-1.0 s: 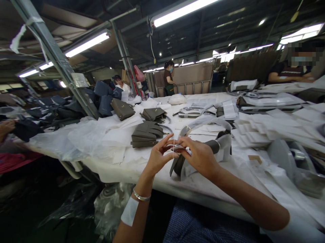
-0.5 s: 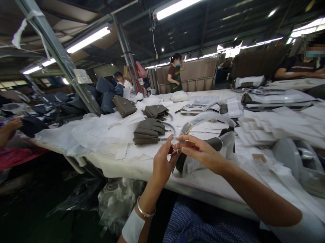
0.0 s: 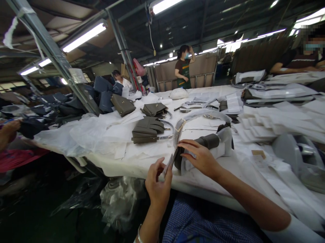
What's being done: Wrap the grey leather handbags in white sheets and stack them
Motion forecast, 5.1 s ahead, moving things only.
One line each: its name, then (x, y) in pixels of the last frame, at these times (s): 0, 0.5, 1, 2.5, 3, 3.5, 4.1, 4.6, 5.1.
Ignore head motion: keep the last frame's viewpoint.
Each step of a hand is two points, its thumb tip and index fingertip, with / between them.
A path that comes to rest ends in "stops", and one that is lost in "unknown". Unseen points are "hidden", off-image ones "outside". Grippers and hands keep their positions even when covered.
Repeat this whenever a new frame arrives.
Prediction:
grey handbag wrapped in white sheets: (206, 145) (206, 145) (206, 145) (206, 145) (206, 145) (206, 145) (206, 145) (201, 147) (199, 149)
brown hang tag with string: (170, 165) (189, 160) (182, 162) stops
coiled grey strap: hidden hidden hidden hidden hidden outside (251, 152) (199, 132) (199, 129)
left hand: (170, 168)/(164, 160) (190, 178)/(193, 171) (182, 171)/(186, 164) unknown
right hand: (183, 153)/(177, 146) (204, 158)/(196, 153) (291, 179)/(284, 175) outside outside outside (252, 159)/(240, 158) (200, 126)/(201, 131) (196, 125)/(196, 128)

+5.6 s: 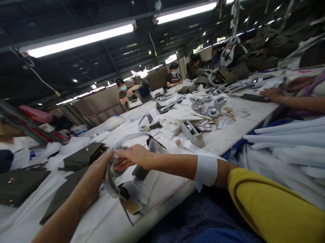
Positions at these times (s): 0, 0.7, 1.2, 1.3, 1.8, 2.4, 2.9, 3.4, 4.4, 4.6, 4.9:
grey handbag wrapped in white sheets: (141, 177) (144, 170) (147, 167) (147, 167) (149, 167) (149, 169) (149, 166) (151, 171) (154, 171) (154, 172) (152, 170)
coiled grey strap: (118, 164) (123, 146) (135, 149) (134, 149) (135, 151) (139, 152) (136, 153) (137, 159) (138, 155) (138, 156) (141, 148)
small tan paper strip: hidden hidden (196, 121) (192, 121) (147, 152) (137, 148) (127, 145) (136, 149) stops
left hand: (114, 150)/(120, 153) (119, 140)/(121, 144) (131, 143)/(132, 147) (131, 142)/(133, 147) (132, 145)/(132, 157) (134, 149)/(139, 152) (133, 148)/(123, 140) (136, 152)/(136, 153) (138, 165)/(140, 153) (138, 163)/(139, 151) (138, 155)/(138, 148)
right hand: (110, 151)/(115, 162) (195, 120)/(194, 122) (199, 122)/(199, 122) (195, 121)/(195, 122) (154, 155)/(156, 158) (136, 150)/(137, 157) (139, 144)/(139, 153) (137, 152)/(142, 157) (136, 156)/(140, 159) (137, 155)/(140, 158) (140, 153)/(138, 154)

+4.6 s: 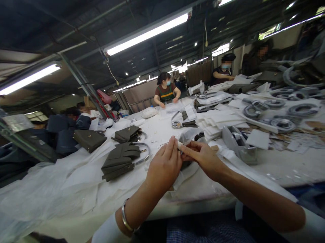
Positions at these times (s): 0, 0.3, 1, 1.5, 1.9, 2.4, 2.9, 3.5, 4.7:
grey handbag wrapped in white sheets: (186, 169) (182, 167) (181, 166) (184, 162) (184, 162) (183, 163) (186, 168) (189, 168) (189, 162)
coiled grey strap: (180, 148) (178, 143) (163, 154) (167, 154) (169, 152) (168, 150) (181, 151) (181, 153) (183, 147)
piece of clear tape: hidden hidden hidden hidden (249, 146) (243, 157) (185, 149) (186, 152) hidden
left hand: (179, 155)/(181, 144) (182, 147)/(180, 141) (177, 144)/(170, 140) (177, 142)/(172, 140) (177, 143)/(172, 141) (179, 145)/(173, 141) (183, 151)/(179, 145) (184, 154)/(181, 148) (176, 169)/(163, 152)
right hand: (182, 147)/(182, 151) (184, 146)/(180, 146) (265, 144)/(265, 151) (245, 141)/(246, 147) (254, 142)/(250, 145) (248, 155)/(245, 158) (187, 152)/(188, 157) (187, 153)/(188, 157) (185, 141)/(182, 145)

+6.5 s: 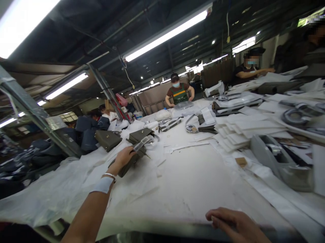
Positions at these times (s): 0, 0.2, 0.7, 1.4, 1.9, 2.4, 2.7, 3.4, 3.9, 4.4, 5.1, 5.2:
grey leather handbag with gold clasp: (128, 161) (128, 147) (179, 175) (186, 182) (192, 190) (193, 192) (190, 195) (194, 193) (194, 197) (193, 194) stops
white wrapping sheet: hidden hidden hidden hidden (149, 170) (149, 170) (143, 168) (151, 169) (179, 190) (186, 187) stops
left hand: (136, 151)/(135, 152) (124, 132)/(124, 134) (142, 147)/(152, 144) (185, 205)/(184, 180) (184, 206)/(193, 195) (193, 222)/(194, 201) (191, 219)/(193, 200) (192, 220)/(193, 199) (192, 220)/(191, 201) (192, 221)/(194, 207) (195, 220)/(197, 213) (196, 208)/(198, 199)
right hand: (211, 218)/(207, 225) (209, 220)/(203, 221) (231, 182)/(211, 180) (207, 197)/(194, 180) (214, 198)/(195, 192) (158, 181)/(153, 177) (144, 181)/(139, 180) (168, 161)/(158, 163) (190, 193)/(193, 189) (195, 197)/(187, 182) (197, 199)/(187, 186) (197, 199)/(188, 186)

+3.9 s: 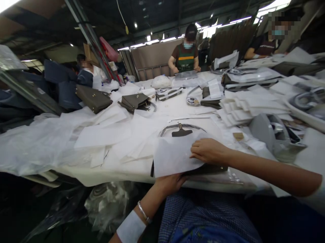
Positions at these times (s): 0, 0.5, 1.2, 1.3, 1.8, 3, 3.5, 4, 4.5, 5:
grey leather handbag with gold clasp: (190, 162) (189, 160) (190, 158) stops
white wrapping sheet: (177, 156) (183, 153) (185, 154) (185, 153) (188, 154) (189, 152) (189, 147) (187, 144) stops
left hand: (187, 179)/(188, 165) (188, 179)/(190, 169) (197, 181)/(198, 175) (200, 172)/(201, 164) (187, 163)/(187, 151) (186, 170)/(186, 152) (177, 154)/(182, 147) (182, 145)/(177, 140) (178, 140)/(177, 141) (181, 144)/(177, 143)
right hand: (191, 159)/(193, 156) (192, 162)/(186, 149) (195, 164)/(186, 153) (195, 164)/(186, 153) (198, 164)/(189, 155) (201, 166)/(191, 153) (205, 158)/(195, 150) (194, 143)/(194, 141) stops

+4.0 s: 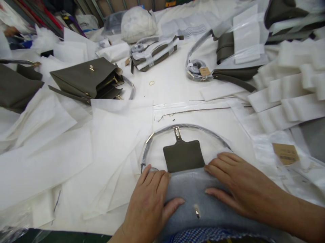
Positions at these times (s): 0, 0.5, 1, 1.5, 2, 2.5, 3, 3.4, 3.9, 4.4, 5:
grey leather handbag with gold clasp: (197, 201) (197, 202) (196, 201) (196, 204) (195, 199) (202, 198) (202, 192) (199, 207) (195, 203) (195, 203) (194, 201)
white wrapping sheet: (196, 199) (194, 200) (196, 200) (195, 202) (197, 200) (214, 220) outside outside outside stops
left hand: (184, 200)/(173, 177) (176, 184)/(173, 178) (183, 190)/(174, 180) (186, 195)/(173, 181) (186, 193)/(187, 179) outside/(197, 204) outside/(198, 210) outside/(197, 211) outside/(199, 233) outside outside
right hand: (208, 191)/(207, 177) (205, 184)/(208, 179) (205, 186)/(209, 178) (203, 186)/(209, 178) (198, 182)/(205, 171) (199, 183)/(204, 168) (191, 151)/(188, 140) (203, 206)/(183, 187) (218, 214)/(188, 215) (199, 222)/(194, 221) (195, 222)/(194, 220)

